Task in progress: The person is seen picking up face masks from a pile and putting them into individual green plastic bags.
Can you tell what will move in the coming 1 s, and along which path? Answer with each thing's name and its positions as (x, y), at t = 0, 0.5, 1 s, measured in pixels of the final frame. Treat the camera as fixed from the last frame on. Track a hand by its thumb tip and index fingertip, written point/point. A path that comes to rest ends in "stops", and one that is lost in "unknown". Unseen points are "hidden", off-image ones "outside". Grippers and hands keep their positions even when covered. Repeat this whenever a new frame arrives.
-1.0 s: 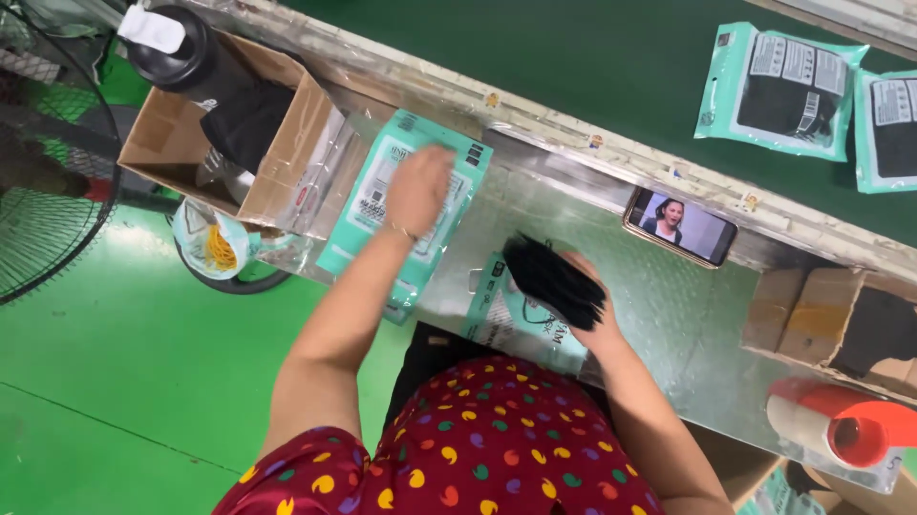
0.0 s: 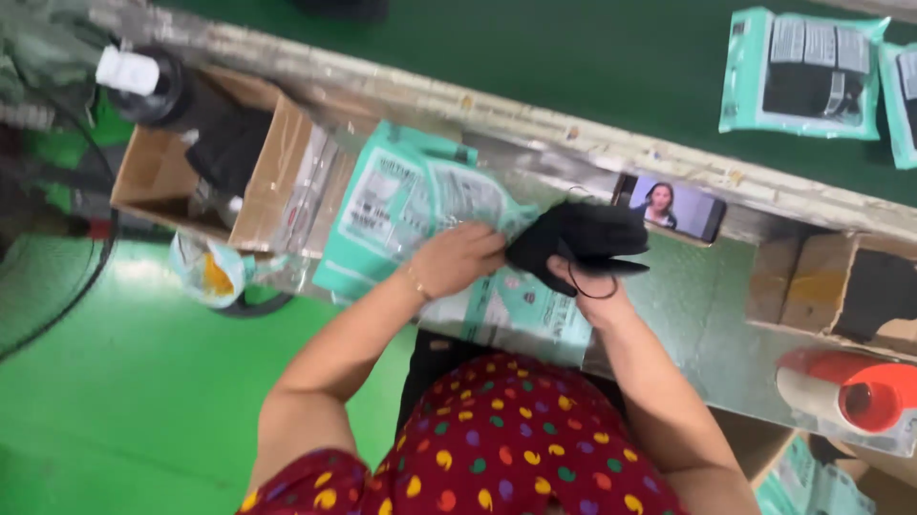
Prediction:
stack of black face masks: (576, 243) (545, 264) (521, 277)
green plastic mask bag: (467, 209) (480, 293) (482, 299)
left hand: (489, 269)/(500, 260) (510, 247)/(507, 235) (503, 247)/(502, 248)
right hand: (551, 272)/(550, 255) (522, 292)/(526, 257) (525, 297)/(522, 277)

